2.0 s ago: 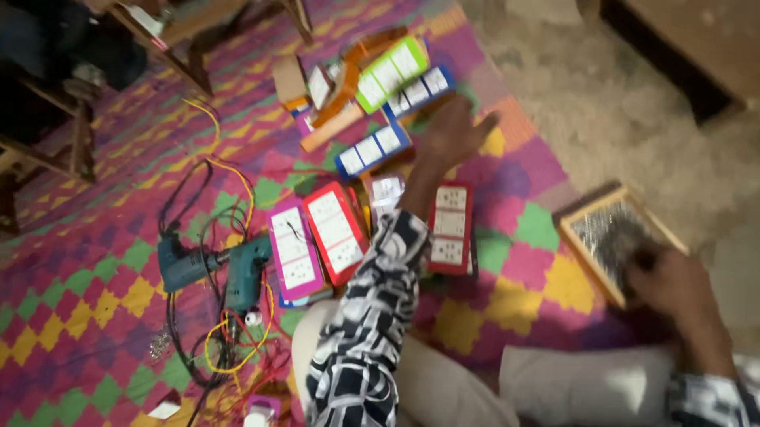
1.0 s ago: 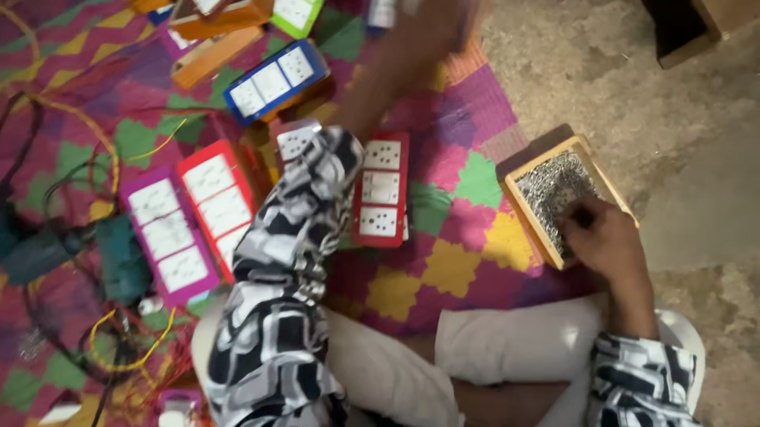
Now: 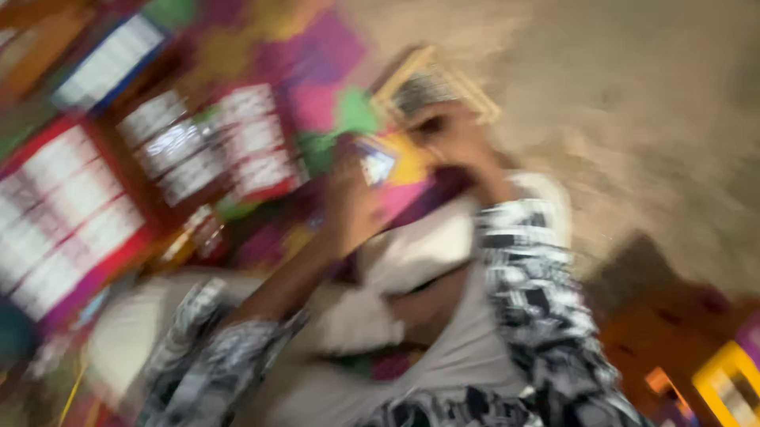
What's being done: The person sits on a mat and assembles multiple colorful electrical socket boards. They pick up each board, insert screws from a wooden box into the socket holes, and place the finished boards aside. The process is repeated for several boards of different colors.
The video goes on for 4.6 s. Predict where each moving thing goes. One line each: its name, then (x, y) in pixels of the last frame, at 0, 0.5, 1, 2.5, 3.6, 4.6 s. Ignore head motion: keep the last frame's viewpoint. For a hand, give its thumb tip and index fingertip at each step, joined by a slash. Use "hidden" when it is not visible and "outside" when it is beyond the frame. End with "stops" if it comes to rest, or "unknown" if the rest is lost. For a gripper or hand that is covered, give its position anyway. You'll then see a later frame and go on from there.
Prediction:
blue socket board: (360, 176) (349, 187) (351, 188) (363, 191) stops
left hand: (389, 204)/(375, 168) (377, 202)/(354, 165) (391, 201)/(369, 150) (392, 216)/(364, 181) stops
right hand: (408, 147)/(407, 126) (378, 172)/(370, 161) (413, 176)/(407, 169) (413, 187)/(411, 177) (407, 189)/(404, 179) (403, 184)/(411, 176)

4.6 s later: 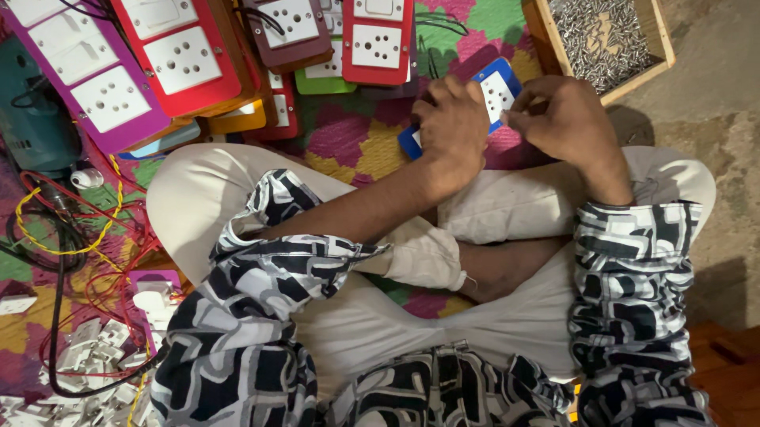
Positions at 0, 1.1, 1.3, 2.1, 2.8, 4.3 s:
blue socket board: (463, 110) (475, 130) (484, 114) (490, 103) (494, 116) (497, 119)
left hand: (474, 152)/(460, 95) (484, 130)/(491, 103) (490, 126)/(509, 98) (513, 91)/(504, 36) (517, 100)/(506, 45) (504, 85)/(511, 52)
right hand: (509, 119)/(520, 112) (574, 89)/(568, 88) (588, 87)/(582, 82) (541, 148)/(538, 141) (516, 159)/(516, 156) (618, 87)/(615, 79)

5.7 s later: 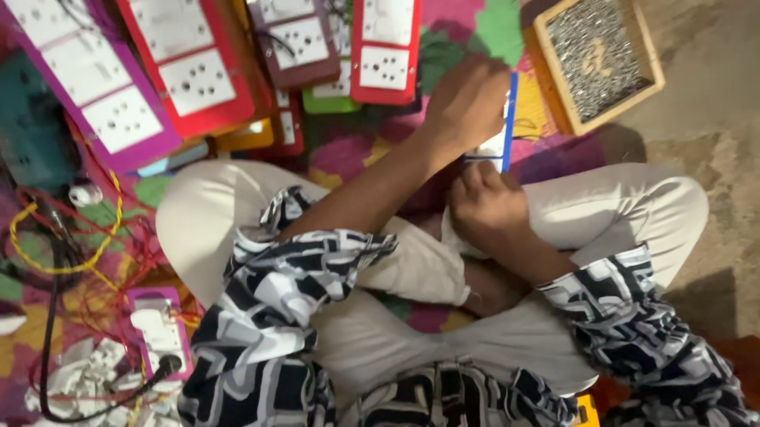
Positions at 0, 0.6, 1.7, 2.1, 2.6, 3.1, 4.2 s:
blue socket board: (492, 136) (484, 131) (466, 119) (475, 125) (477, 135) (477, 135) (469, 127)
left hand: (492, 100)/(498, 84) (497, 117)/(476, 66) (471, 151)/(473, 99) (479, 155)/(473, 97) (538, 98)/(550, 75) (527, 83)/(517, 80) (501, 86)/(478, 78)
right hand: (459, 197)/(465, 194) (438, 213)/(442, 199) (575, 99)/(576, 86) (582, 92)/(590, 91) (567, 103)/(566, 102) (594, 78)/(583, 84) (600, 95)/(593, 78)

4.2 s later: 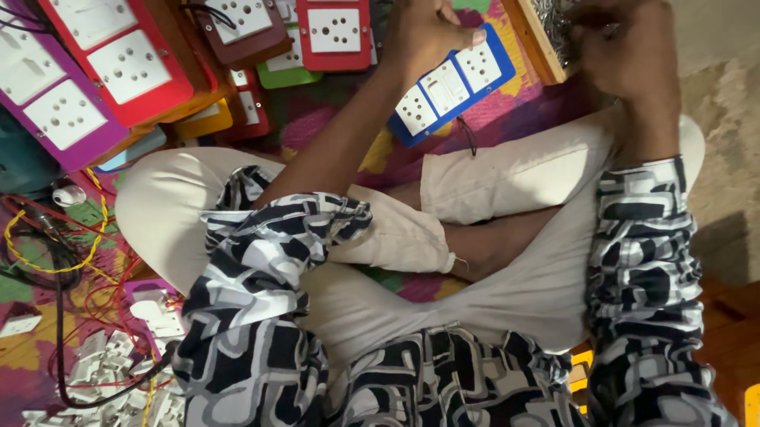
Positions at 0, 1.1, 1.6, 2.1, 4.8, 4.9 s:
blue socket board: (449, 87) (448, 90) (451, 86) (449, 89) outside outside
left hand: (479, 38)/(455, 32) (470, 40)/(479, 30) (493, 25)/(475, 29) (497, 29)/(480, 19) unknown
right hand: (587, 34)/(578, 17) (523, 71)/(521, 69) (510, 80)/(508, 80) (505, 82)/(507, 81) (563, 29)/(573, 3) (560, 30)/(568, 11)

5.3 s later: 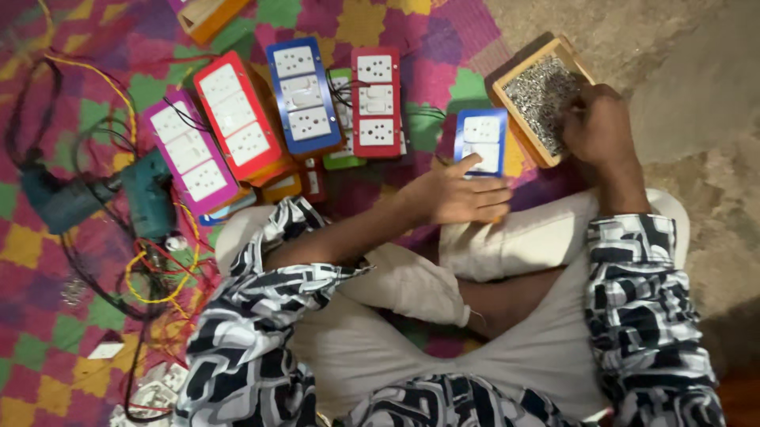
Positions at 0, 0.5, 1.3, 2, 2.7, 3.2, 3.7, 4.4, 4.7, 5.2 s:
blue socket board: (479, 157) (477, 172) (481, 175) stops
left hand: (486, 211)/(499, 206) (497, 187)/(495, 116) (497, 188)/(494, 125) (498, 188)/(498, 122) (500, 187)/(500, 123) (503, 178)/(496, 125) (512, 155)/(514, 146) (507, 160)/(507, 146) (511, 155)/(505, 139) (506, 164)/(513, 148)
right hand: (561, 114)/(568, 110) (535, 126)/(540, 122) (517, 148)/(518, 144) (510, 149)/(514, 148) (511, 147)/(525, 145) (548, 121)/(554, 121) (565, 131)/(574, 124) stops

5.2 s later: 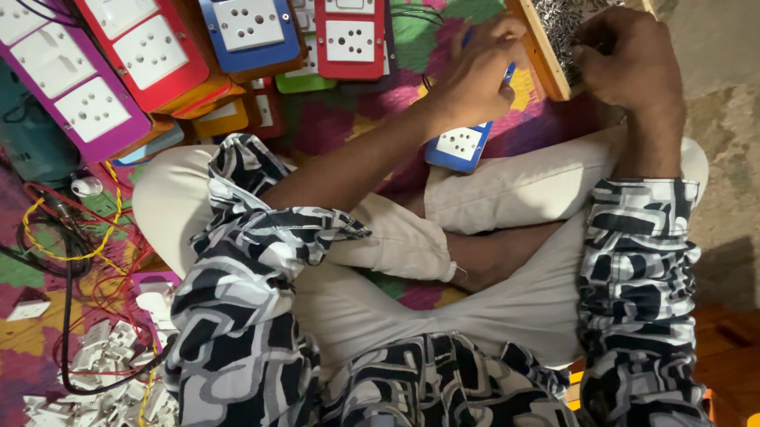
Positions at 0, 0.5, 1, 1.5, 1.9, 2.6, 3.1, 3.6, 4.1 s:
blue socket board: (474, 107) (473, 106) (474, 106) (473, 104) (468, 70) (464, 59) stops
left hand: (504, 89)/(515, 69) (510, 83)/(505, 59) (505, 97)/(511, 73) (499, 107)/(471, 19) (492, 68)/(461, 19) (442, 128)/(442, 118) (442, 130)/(447, 117) (462, 141)/(449, 112) (442, 141)/(431, 128)
right hand: (583, 52)/(586, 42) (578, 54)/(583, 46) (583, 56)/(583, 46) (584, 58)/(585, 55) (580, 43)/(586, 38) (500, 100)/(496, 92) (492, 104)/(488, 98) (486, 106)/(493, 101) (481, 105)/(488, 105)

